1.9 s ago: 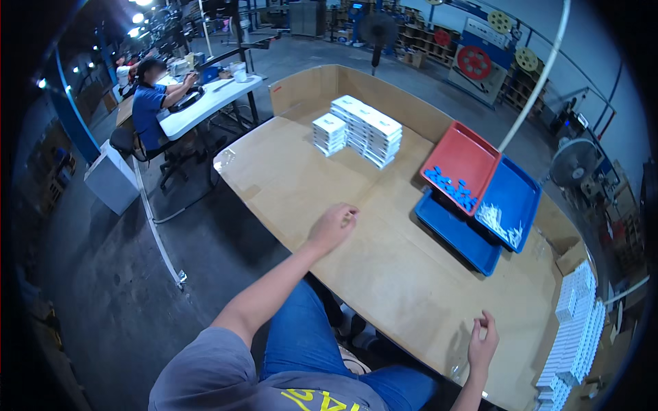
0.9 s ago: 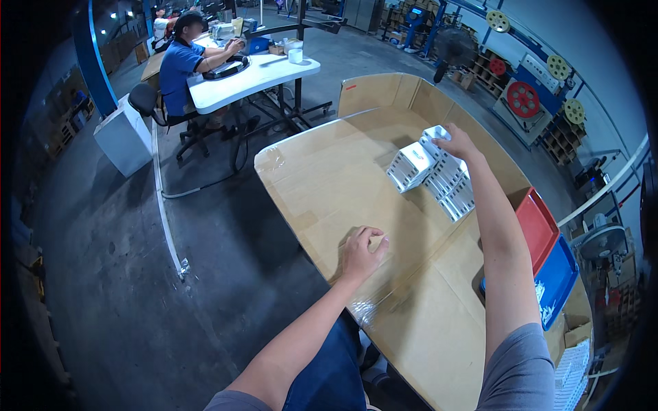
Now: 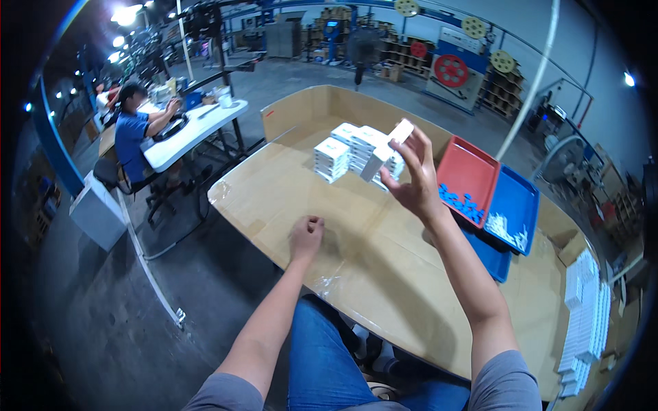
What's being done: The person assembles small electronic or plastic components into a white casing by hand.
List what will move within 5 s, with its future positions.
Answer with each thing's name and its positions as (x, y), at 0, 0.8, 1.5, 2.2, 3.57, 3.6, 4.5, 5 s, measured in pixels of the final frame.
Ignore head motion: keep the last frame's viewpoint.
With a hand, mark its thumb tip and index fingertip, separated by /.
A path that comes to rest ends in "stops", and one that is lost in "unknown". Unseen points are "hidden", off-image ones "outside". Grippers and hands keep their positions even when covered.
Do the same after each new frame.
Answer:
white plastic casing: (388, 149) (416, 354) (424, 361) (423, 362) (412, 349) (412, 349) (409, 357) (419, 355)
left hand: (321, 222)/(317, 224) (415, 344)/(424, 352) (424, 350)/(432, 354) (421, 353)/(430, 358) (415, 349)/(412, 330) (415, 349)/(412, 330) (408, 354)/(412, 337) (420, 369)/(418, 335)
right hand: (384, 169)/(387, 141) (430, 374)/(444, 342) (410, 376)/(432, 346) (421, 381)/(430, 347) (410, 367)/(418, 348) (409, 368)/(417, 348) (412, 369)/(420, 351) (432, 357)/(421, 346)

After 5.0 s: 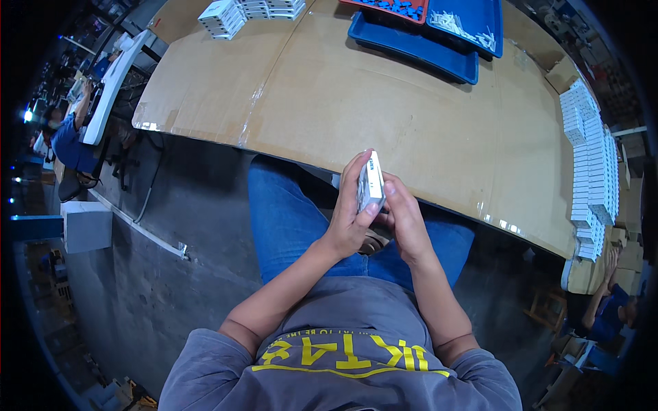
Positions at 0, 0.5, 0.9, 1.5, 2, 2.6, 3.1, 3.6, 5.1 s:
white plastic casing: (371, 183) (357, 195) (354, 198) (358, 183) (371, 206) (375, 209) (360, 184) (356, 184) (374, 184)
left hand: (373, 201)/(364, 155) (366, 212)/(351, 162) (343, 210)/(350, 169) (358, 213)/(345, 152) (352, 183)/(384, 185) (358, 187)/(388, 193) (356, 179)/(351, 157) (355, 182)/(358, 171) (375, 214)/(352, 151)
right hand: (388, 183)/(375, 171) (358, 202)/(362, 175) (358, 208)/(358, 181) (370, 194)/(365, 175) (359, 235)/(365, 183) (364, 243)/(378, 188) (387, 198)/(381, 170) (367, 210)/(370, 183) (376, 189)/(379, 169)

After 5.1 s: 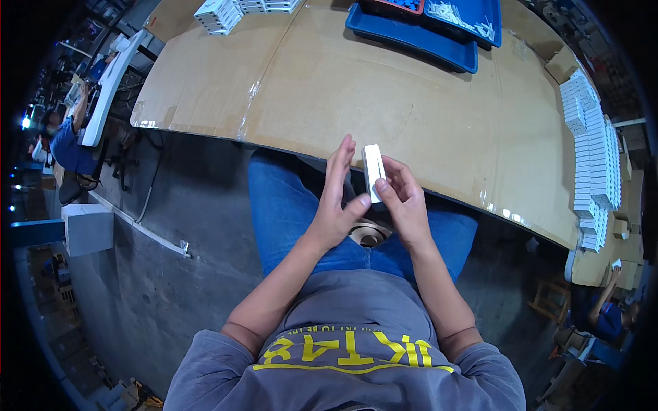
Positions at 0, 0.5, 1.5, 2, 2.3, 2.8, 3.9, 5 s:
white plastic casing: (374, 174) (353, 170) (353, 174) (354, 179) (350, 177) (358, 178) (362, 173) (383, 182)
left hand: (377, 204)/(352, 140) (330, 168)/(343, 135) (338, 178)/(346, 144) unknown
right hand: (376, 179)/(379, 158) (351, 202)/(362, 167) (358, 200)/(363, 167) (363, 200)/(368, 170) (361, 198)/(363, 167) (363, 183)/(363, 166) (381, 179)/(361, 170) (399, 192)/(386, 160)

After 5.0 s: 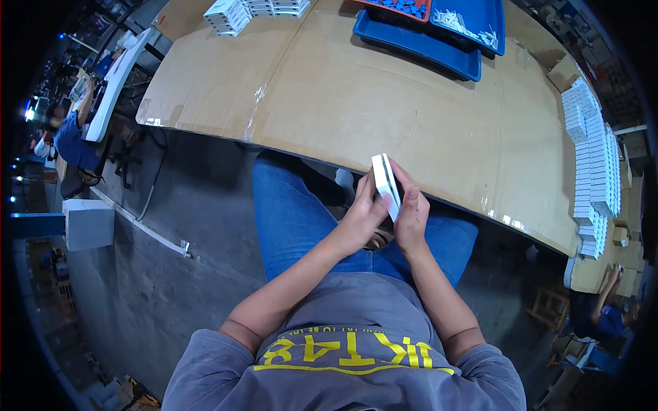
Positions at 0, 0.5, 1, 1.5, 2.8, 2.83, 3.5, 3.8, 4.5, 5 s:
white plastic casing: (387, 186) (363, 176) (360, 178) (361, 178) (369, 178) (369, 179) (368, 183) (366, 181) (368, 180) (366, 192)
left hand: (380, 190)/(383, 172) (361, 175)/(366, 163) (357, 175)/(374, 180) (353, 161)/(371, 176) (358, 195)/(359, 142) (357, 195)/(359, 142) (360, 200)/(365, 152) (354, 190)/(364, 150) (377, 199)/(357, 142) (361, 208)/(364, 159)
right hand: (403, 196)/(390, 165) (372, 203)/(376, 172) (373, 200)/(375, 178) (381, 186)/(373, 178) (364, 212)/(384, 170) (364, 212)/(383, 171) (371, 213)/(382, 177) (371, 207)/(380, 173) (375, 184)/(370, 167) (368, 198)/(372, 167)

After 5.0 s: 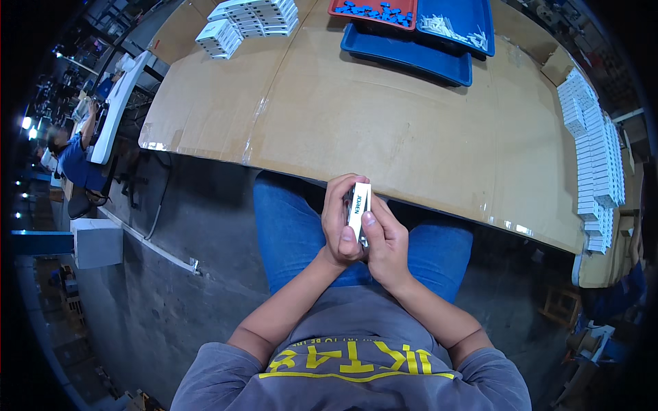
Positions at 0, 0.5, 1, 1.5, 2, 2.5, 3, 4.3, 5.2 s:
white plastic casing: (359, 211) (360, 192) (373, 210) (378, 192) (352, 186) (353, 190) (353, 189) (353, 193) (364, 208)
left hand: (354, 227)/(356, 178) (369, 225)/(346, 161) (348, 184)/(381, 185) (380, 203)/(363, 172) (347, 186)/(359, 175) (352, 189)/(365, 184) (344, 177)/(364, 183) (327, 199)/(353, 160) (373, 228)/(359, 171)
right hand: (362, 216)/(365, 184) (375, 202)/(371, 181) (362, 233)/(366, 185) (394, 197)/(379, 172) (364, 215)/(360, 186) (368, 212)/(367, 187) (376, 197)/(368, 183) (356, 220)/(367, 187) (366, 207)/(367, 184)

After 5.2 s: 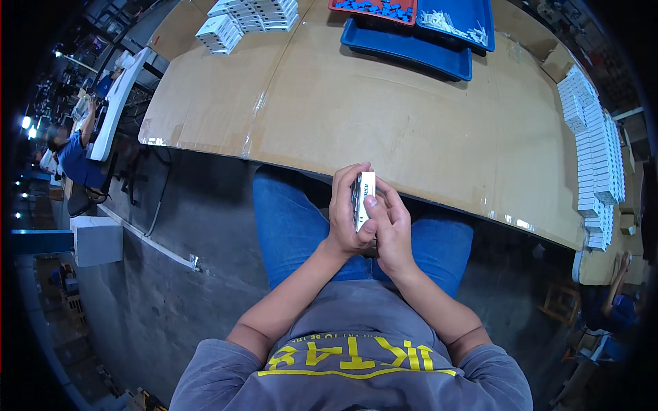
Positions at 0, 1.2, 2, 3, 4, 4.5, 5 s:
white plastic casing: (364, 200) (373, 207) (390, 214) (371, 191) (381, 192) (364, 177) (362, 184)
left hand: (374, 220)/(358, 163) (348, 178)/(383, 185) (384, 221)/(376, 179) (370, 188)/(382, 185) (387, 227)/(366, 155) (355, 177)/(357, 148) (353, 199)/(356, 152)
right hand: (366, 199)/(367, 177) (362, 240)/(369, 190) (420, 218)/(397, 185) (380, 218)/(384, 188) (395, 192)/(382, 186) (366, 206)/(374, 175) (367, 213)/(373, 180)

